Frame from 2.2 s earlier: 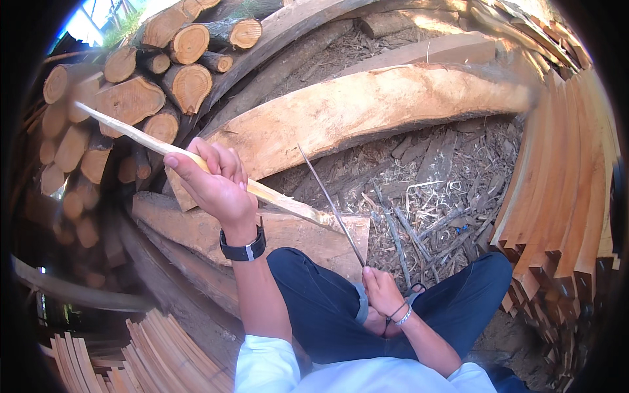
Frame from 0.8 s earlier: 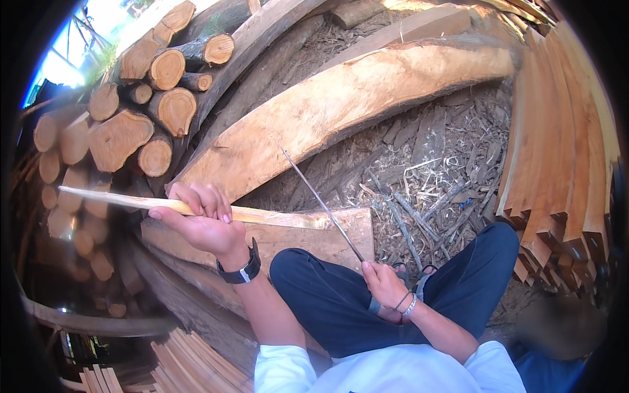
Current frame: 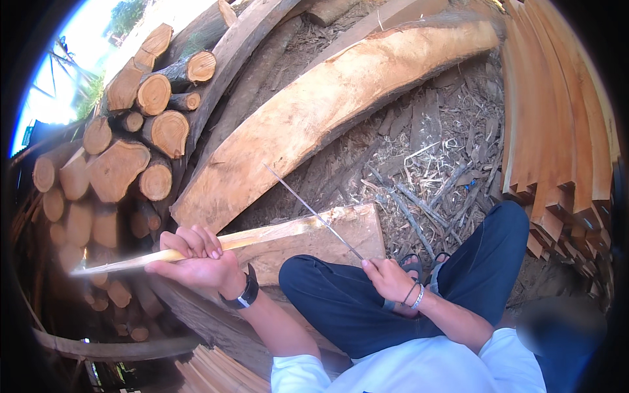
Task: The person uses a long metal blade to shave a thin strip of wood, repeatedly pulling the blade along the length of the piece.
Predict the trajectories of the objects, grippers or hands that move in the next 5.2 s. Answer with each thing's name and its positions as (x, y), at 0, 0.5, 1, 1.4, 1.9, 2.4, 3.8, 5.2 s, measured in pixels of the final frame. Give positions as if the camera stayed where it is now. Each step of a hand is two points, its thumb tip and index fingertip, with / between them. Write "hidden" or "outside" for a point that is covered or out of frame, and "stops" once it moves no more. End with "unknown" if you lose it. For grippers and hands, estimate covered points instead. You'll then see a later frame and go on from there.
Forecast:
pale tapered wooden stick: (234, 241) (255, 253) (253, 256) (252, 257) (245, 251) (248, 265) (270, 283) (240, 231)
long metal blade with wooden handle: (316, 214) (311, 215) (325, 224) (326, 227) (339, 220) (313, 227) (330, 178) (340, 219)
left hand: (143, 267)/(186, 256) (148, 300)/(185, 286) (147, 304)/(178, 291) (148, 307)/(179, 291) (143, 294)/(178, 279) (153, 313)/(180, 299) (181, 349)/(212, 330) (140, 252)/(176, 244)
right hand: (364, 261)/(372, 276) (364, 257)/(373, 271) (369, 260)/(375, 272) (368, 261)/(377, 275) (373, 260)/(379, 274) (361, 263)/(369, 277) (342, 231)/(351, 227) (378, 260)/(385, 272)

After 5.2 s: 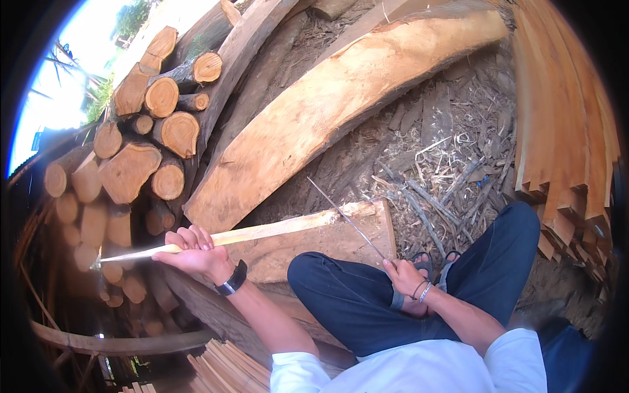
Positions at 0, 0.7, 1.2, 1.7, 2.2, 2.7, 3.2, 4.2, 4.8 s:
pale tapered wooden stick: (244, 235) (247, 245) (248, 248) (242, 247) (243, 250) (236, 240) (232, 232) (170, 217) (226, 239)
long metal blade with wooden handle: (347, 219) (333, 209) (335, 214) (336, 221) (339, 225) (338, 220) (343, 208) (348, 209) (355, 216)
left hand: (150, 256)/(183, 249) (156, 273)/(189, 265) (154, 277)/(187, 268) (148, 275)/(183, 266) (149, 280)/(183, 269) (147, 262)/(185, 250) (157, 249)/(203, 230) (167, 227)/(216, 220) (157, 253)/(200, 237)
right hand: (384, 260)/(392, 272) (378, 261)/(382, 273) (379, 264)/(385, 277) (376, 266)/(384, 280) (378, 267)/(387, 279) (380, 269)/(387, 284) (385, 261)/(389, 284) (392, 261)/(400, 282) (398, 263)/(403, 285)

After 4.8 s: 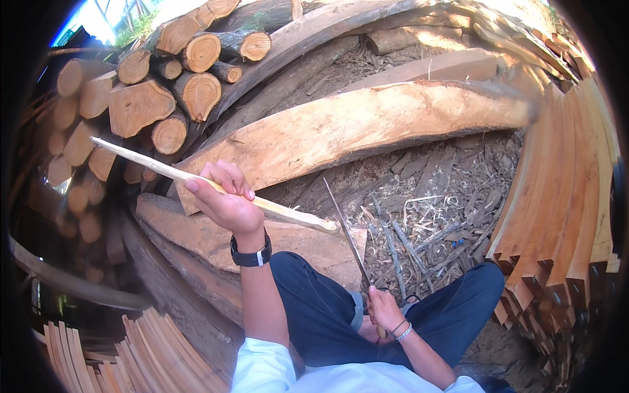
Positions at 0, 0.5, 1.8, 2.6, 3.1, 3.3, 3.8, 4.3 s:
pale tapered wooden stick: (258, 201) (227, 124) (238, 115) (245, 253) (248, 256) (251, 254) (254, 259) (260, 275)
long metal blade with wooden handle: (347, 232) (351, 212) (366, 249) (323, 246) (317, 237) (321, 239) (325, 243) (302, 252)
left hand: (180, 185)/(226, 190) (227, 126)/(262, 154) (240, 124)/(271, 151) (145, 272)/(180, 264) (142, 278)/(178, 270) (143, 276)/(180, 267) (143, 283)/(178, 276) (156, 304)/(192, 302)
right hand: (373, 285)/(371, 307) (377, 282)/(374, 302) (386, 295)/(385, 313) (359, 291)/(363, 304) (352, 285)/(357, 297) (354, 284)/(359, 298) (355, 284)/(359, 298) (346, 294)/(356, 305)

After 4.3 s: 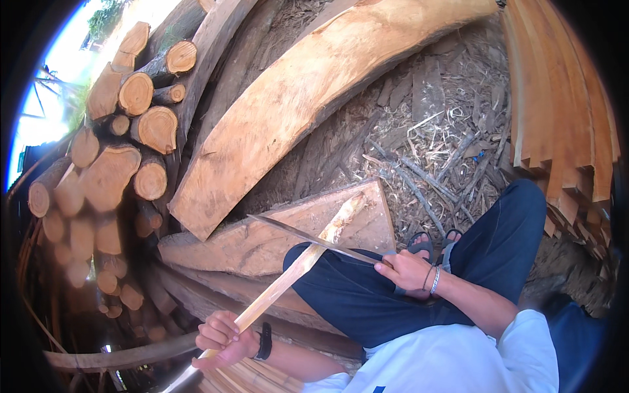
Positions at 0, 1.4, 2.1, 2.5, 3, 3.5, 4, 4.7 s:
pale tapered wooden stick: (273, 292) (289, 293) stops
long metal blade with wooden handle: (314, 240) (325, 243) (338, 223) (332, 230) (327, 234) (308, 264) (313, 256) (330, 235)
left hand: (189, 365)/(220, 347) (217, 361)/(239, 359) (210, 358)/(235, 357) (207, 357)/(233, 355) (201, 351)/(227, 351) (207, 355)/(232, 355) (211, 361)/(236, 357) (206, 356)/(235, 355)
right hand: (377, 267)/(393, 272) (384, 273)/(399, 279) (386, 257)/(401, 269) (387, 264)/(403, 273) (381, 268)/(399, 275) (369, 300)/(389, 301) (374, 302)/(392, 303) (384, 277)/(400, 284)

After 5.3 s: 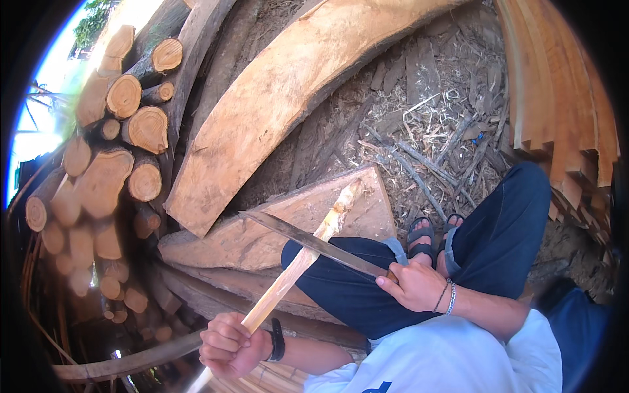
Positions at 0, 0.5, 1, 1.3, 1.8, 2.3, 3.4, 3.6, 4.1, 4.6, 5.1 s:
long metal blade with wooden handle: (314, 243) (334, 224) (330, 234) (343, 219) (330, 233) (330, 231) (329, 230) (331, 230) (332, 229) (342, 214) (334, 218)
right hand: (381, 276)/(401, 279) (391, 261)/(410, 265) (393, 264)/(412, 271) (398, 257)/(414, 262) (390, 259)/(409, 264) (386, 262)/(405, 263) (391, 254)/(409, 249) (397, 255)/(410, 245) (403, 253)/(410, 244) (394, 238)/(417, 237) (391, 238)/(411, 249)

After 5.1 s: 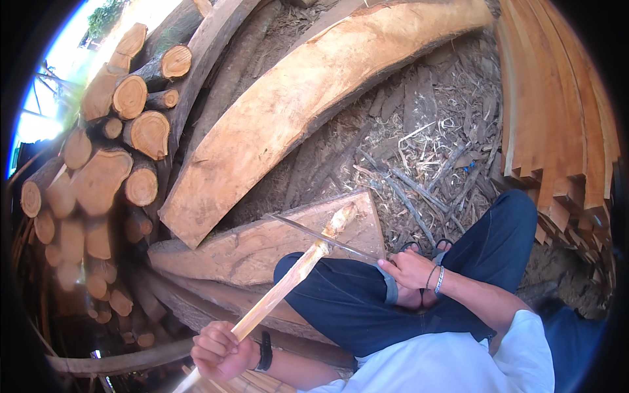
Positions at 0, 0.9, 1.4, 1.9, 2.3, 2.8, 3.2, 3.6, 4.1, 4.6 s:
long metal blade with wooden handle: (327, 239) (329, 238) (331, 238) (327, 243) (327, 244) (319, 256) (322, 251) (329, 244) (337, 239) (323, 257)
left hand: (193, 358)/(219, 359) (189, 356)/(216, 360) (190, 356)/(214, 360) (184, 349)/(209, 354) (185, 350)/(210, 355) (189, 353)/(213, 357) (207, 373)/(230, 371) (204, 369)/(226, 369) (202, 366)/(224, 366) (197, 362)/(218, 364)
right hand: (381, 260)/(400, 272) (383, 261)/(399, 270) (384, 258)/(401, 267) (381, 264)/(397, 272) (384, 262)/(402, 269) (372, 278)/(394, 281) (379, 271)/(403, 279) (384, 266)/(401, 277) (387, 266)/(403, 273) (380, 276)/(400, 278)

